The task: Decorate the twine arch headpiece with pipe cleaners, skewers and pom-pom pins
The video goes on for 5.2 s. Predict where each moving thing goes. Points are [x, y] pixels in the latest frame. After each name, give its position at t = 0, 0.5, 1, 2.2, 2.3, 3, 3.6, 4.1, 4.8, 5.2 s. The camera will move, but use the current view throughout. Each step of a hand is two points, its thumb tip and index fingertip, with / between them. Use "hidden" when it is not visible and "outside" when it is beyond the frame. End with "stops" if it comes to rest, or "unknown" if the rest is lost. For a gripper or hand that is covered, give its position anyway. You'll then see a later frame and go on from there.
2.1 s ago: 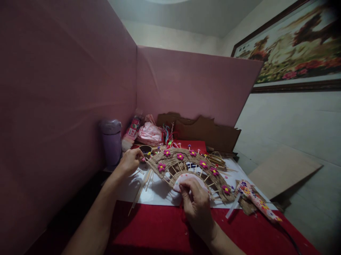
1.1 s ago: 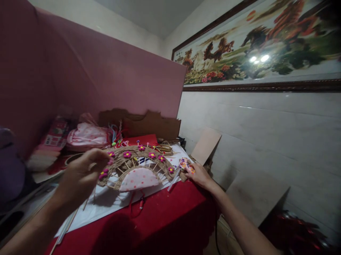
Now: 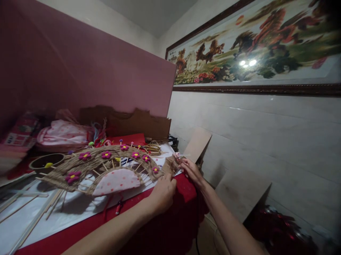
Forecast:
floral patterned hot glue gun: [180, 159] [197, 152] [185, 152] [168, 170] [167, 171] [167, 172] [167, 172] [167, 172] [173, 165] [178, 165]
left hand: [170, 192]/[176, 190] [171, 186]/[177, 185] [152, 171]/[154, 176] [149, 166]/[145, 169] [149, 166]/[145, 169] [149, 166]/[145, 169] [150, 166]/[145, 169] [150, 167]/[145, 169] [153, 173]/[148, 173] [151, 171]/[147, 171]
right hand: [181, 162]/[179, 161] [197, 157]/[195, 158] [182, 157]/[181, 158] [165, 179]/[161, 173] [163, 180]/[159, 177] [164, 180]/[161, 176] [163, 181]/[162, 179] [163, 181]/[161, 179] [167, 170]/[164, 166] [180, 169]/[180, 165]

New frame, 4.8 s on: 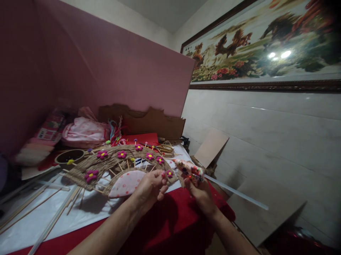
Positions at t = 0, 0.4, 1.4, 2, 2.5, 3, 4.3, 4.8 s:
twine arch headpiece with flowers: [123, 166] [123, 166] [131, 170] stops
floral patterned hot glue gun: [190, 171] [193, 170] [191, 180] stops
small pink pom-pom: [163, 174] [162, 174] hidden [48, 173] [50, 176] [56, 178] [59, 178] [60, 178]
right hand: [184, 176]/[180, 171] [196, 175]/[196, 170] [91, 185]/[94, 184] [66, 185]/[69, 180] [67, 186]/[67, 180] [68, 182]/[70, 182] stops

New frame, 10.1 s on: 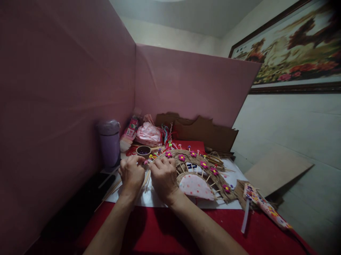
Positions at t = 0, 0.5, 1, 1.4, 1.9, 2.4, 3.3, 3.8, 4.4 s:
left hand: [140, 163]/[145, 161] [140, 164]/[147, 162] [141, 164]/[147, 163] [140, 163]/[147, 163] [141, 164]/[147, 162] [139, 162]/[144, 158] [178, 184]/[176, 192] [180, 183]/[176, 190] [184, 187]/[180, 192]
right hand: [149, 166]/[150, 168] [149, 167]/[150, 168] [149, 166]/[151, 169] [149, 166]/[151, 169] [149, 167]/[150, 169] [149, 166]/[150, 167] [177, 153]/[176, 157] [191, 161]/[193, 166] [192, 162]/[194, 168]

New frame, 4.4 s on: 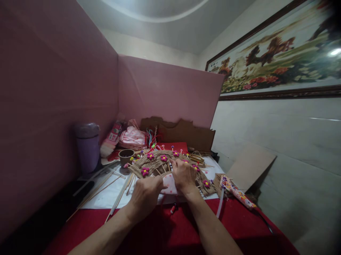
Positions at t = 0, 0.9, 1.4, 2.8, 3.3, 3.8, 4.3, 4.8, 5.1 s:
twine arch headpiece with flowers: [170, 171] [169, 155] [172, 156] [168, 166] stops
left hand: [164, 183]/[161, 189] [157, 176]/[159, 178] [152, 176]/[155, 175] [161, 179]/[157, 189] [159, 178]/[158, 187] [160, 178]/[158, 185] [139, 163]/[138, 180] [134, 172]/[132, 176] [133, 165]/[131, 168]
right hand: [173, 160]/[175, 166] [181, 156]/[181, 156] [181, 156]/[179, 155] [173, 160]/[172, 160] [173, 160]/[172, 160] [173, 160]/[172, 161] [168, 159]/[167, 160] [144, 162]/[139, 161] [134, 165]/[131, 165]

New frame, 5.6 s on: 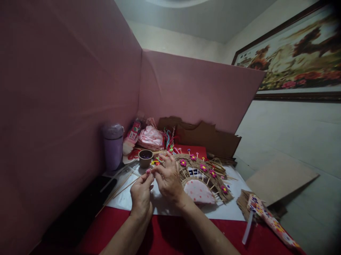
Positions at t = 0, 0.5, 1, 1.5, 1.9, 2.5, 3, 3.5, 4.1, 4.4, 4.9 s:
left hand: [155, 172]/[153, 171] [156, 175]/[153, 172] [156, 175]/[152, 172] [156, 174]/[152, 171] [152, 178]/[145, 171] [150, 180]/[148, 170] stops
right hand: [156, 172]/[152, 172] [154, 173]/[152, 173] [153, 174]/[153, 172] [156, 176]/[153, 173] [157, 178]/[156, 175] [156, 180]/[155, 174] [157, 179]/[155, 174] stops

